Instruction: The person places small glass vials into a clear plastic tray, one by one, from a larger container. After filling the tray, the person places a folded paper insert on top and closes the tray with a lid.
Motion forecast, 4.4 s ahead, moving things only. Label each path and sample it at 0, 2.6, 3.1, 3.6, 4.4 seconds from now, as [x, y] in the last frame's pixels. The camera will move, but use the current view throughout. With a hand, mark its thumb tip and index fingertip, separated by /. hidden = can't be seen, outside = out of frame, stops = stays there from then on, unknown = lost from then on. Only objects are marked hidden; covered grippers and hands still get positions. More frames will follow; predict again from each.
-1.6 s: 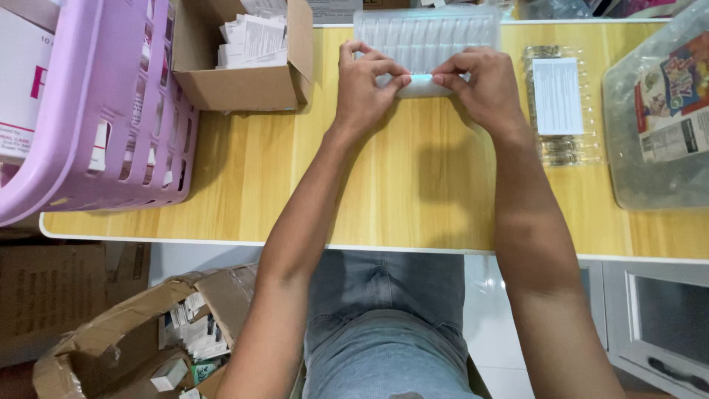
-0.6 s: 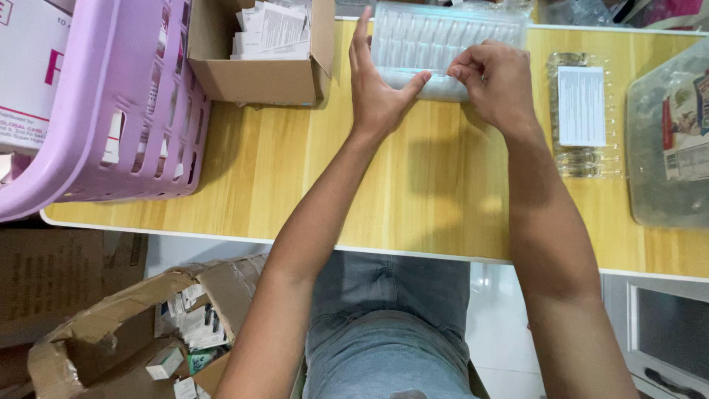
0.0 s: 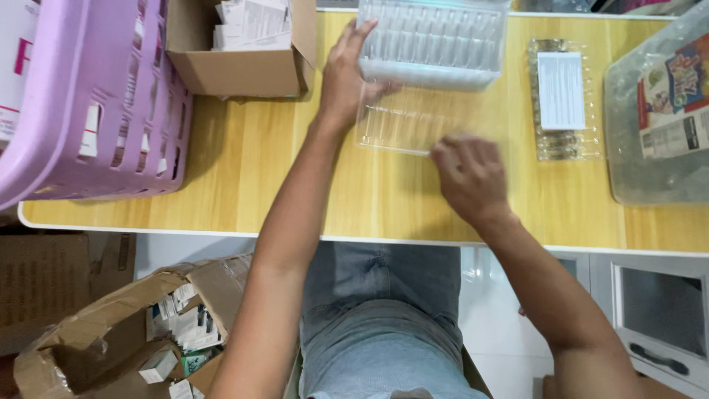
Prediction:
small glass vial: hidden hidden hidden [595, 70] [416, 97]

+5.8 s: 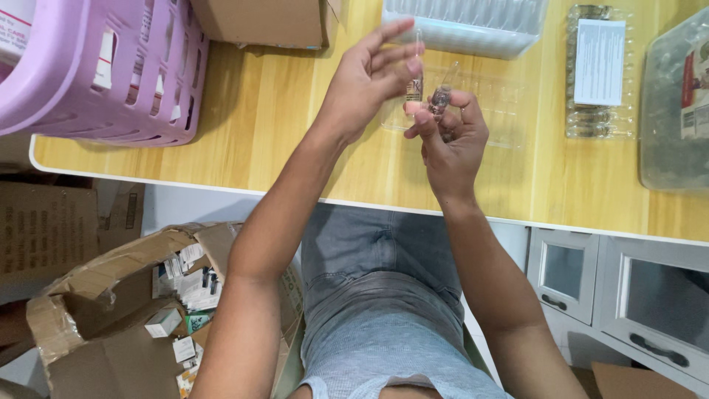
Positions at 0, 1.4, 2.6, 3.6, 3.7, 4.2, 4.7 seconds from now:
small glass vial: [414, 80] [382, 111] stops
small glass vial: [442, 95] [430, 111] [424, 121] [415, 95] [415, 98] [397, 105] [397, 107]
small glass vial: [448, 131] [448, 133] [452, 154] [452, 145] [449, 142] [442, 136] [433, 129]
left hand: [414, 69]/[414, 34] [388, 123]/[383, 100] [420, 134]/[418, 107] [402, 119]/[391, 89] [397, 122]/[383, 87] [391, 127]/[385, 98] [415, 143]/[403, 108]
right hand: [423, 111]/[435, 103] [423, 121]/[436, 115] [413, 139]/[431, 124] [427, 127]/[431, 112] [422, 124]/[427, 110] [405, 129]/[405, 119] [455, 100]/[440, 97]

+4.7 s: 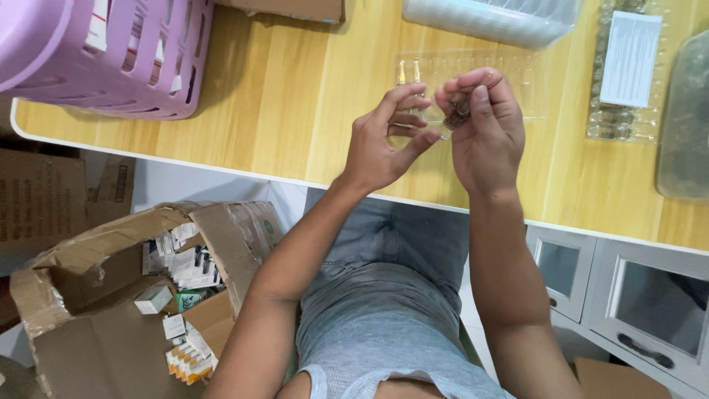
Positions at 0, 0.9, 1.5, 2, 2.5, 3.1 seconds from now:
clear plastic vial tray: [471, 85] [471, 85] [471, 85] [471, 85] [503, 94] [523, 97]
small glass vial: [401, 83] [401, 83] [401, 83] [401, 83] [421, 81] [444, 78]
small glass vial: [418, 83] [418, 83] [418, 83] [418, 83] [430, 81] [445, 79]
small glass vial: [458, 115] [446, 92] [436, 91] [434, 95] [444, 90] [457, 82]
left hand: [437, 130]/[425, 90] [432, 119]/[454, 113] [413, 112]/[403, 76] [412, 112]/[403, 76] [434, 120]/[439, 86] [433, 123]/[441, 92]
right hand: [485, 85]/[468, 81] [433, 136]/[450, 113] [433, 118]/[444, 100] [432, 120]/[441, 102] [435, 128]/[439, 104] [445, 129]/[455, 97]

